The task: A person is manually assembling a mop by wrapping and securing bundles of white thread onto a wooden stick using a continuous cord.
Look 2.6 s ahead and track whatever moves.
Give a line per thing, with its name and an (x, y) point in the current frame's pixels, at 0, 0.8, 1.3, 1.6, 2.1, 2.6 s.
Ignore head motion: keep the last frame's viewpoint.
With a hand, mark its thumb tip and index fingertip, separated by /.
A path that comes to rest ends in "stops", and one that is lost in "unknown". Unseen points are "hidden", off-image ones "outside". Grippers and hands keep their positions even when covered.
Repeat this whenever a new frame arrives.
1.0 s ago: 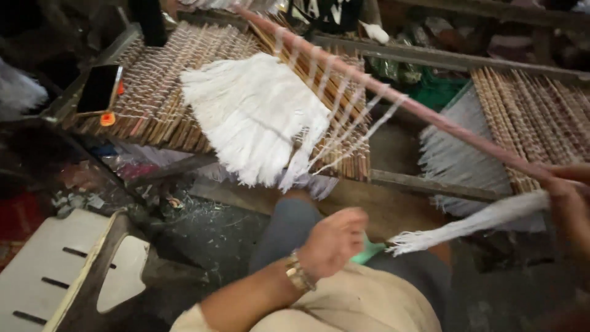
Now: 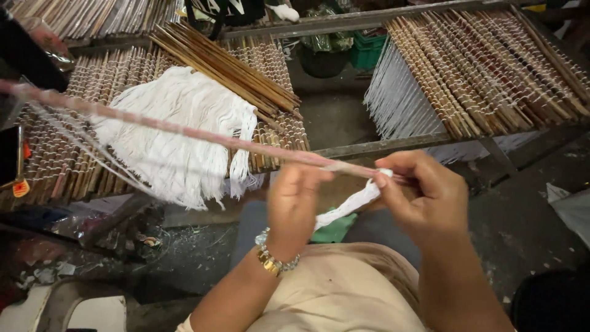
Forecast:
long pinkish wooden stick with looped threads: (198, 132) (188, 120) (185, 108) (185, 109) (181, 104) (229, 95)
small bundle of white threads: (353, 202) (348, 196) (346, 192) (346, 193) (348, 188) (351, 189)
left hand: (318, 172)/(333, 178) (316, 165)/(330, 166) (325, 165)/(335, 164) (291, 155)/(302, 158) (280, 147)/(290, 166) (240, 147)/(246, 163)
right hand: (378, 175)/(380, 167) (375, 167)/(371, 156) (375, 166)/(372, 153) (391, 163)/(371, 151) (366, 165)/(359, 154) (401, 150)/(400, 146)

